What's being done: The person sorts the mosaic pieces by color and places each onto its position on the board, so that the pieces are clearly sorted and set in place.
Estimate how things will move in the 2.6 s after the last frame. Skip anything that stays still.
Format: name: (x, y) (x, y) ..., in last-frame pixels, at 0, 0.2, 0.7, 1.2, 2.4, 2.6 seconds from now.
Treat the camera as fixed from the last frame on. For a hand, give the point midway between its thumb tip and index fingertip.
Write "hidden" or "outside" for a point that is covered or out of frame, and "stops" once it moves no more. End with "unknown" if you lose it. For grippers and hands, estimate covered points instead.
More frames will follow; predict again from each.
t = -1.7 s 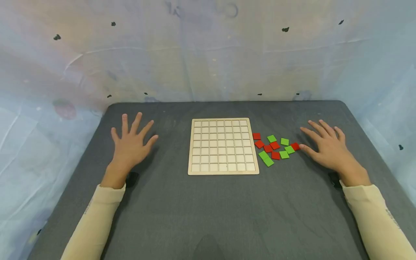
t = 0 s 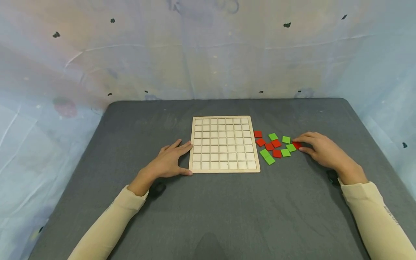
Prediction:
red square mosaic tile: (297, 145) (297, 145) (294, 142) (282, 139) (246, 137) (237, 135)
right hand: (295, 147) (295, 146) (293, 144) (278, 141) (243, 140) (235, 138)

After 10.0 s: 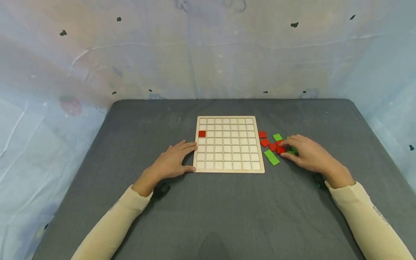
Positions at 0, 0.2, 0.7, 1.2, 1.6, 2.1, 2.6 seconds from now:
red square mosaic tile: (281, 150) (279, 150) (271, 150) (260, 146) (248, 135) (231, 126) (225, 127)
right hand: (278, 152) (277, 151) (269, 152) (258, 149) (246, 138) (229, 130) (222, 129)

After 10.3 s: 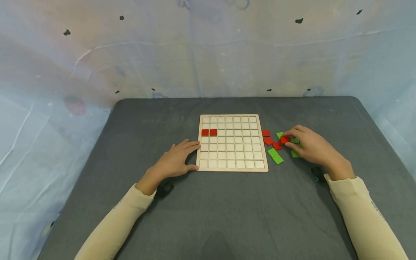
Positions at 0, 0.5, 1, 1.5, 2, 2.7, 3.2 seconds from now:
red square mosaic tile: (285, 140) (281, 140) (275, 143) (271, 141) (257, 133) (241, 126) hidden
right hand: (282, 142) (278, 142) (272, 144) (267, 143) (255, 135) (238, 129) unknown

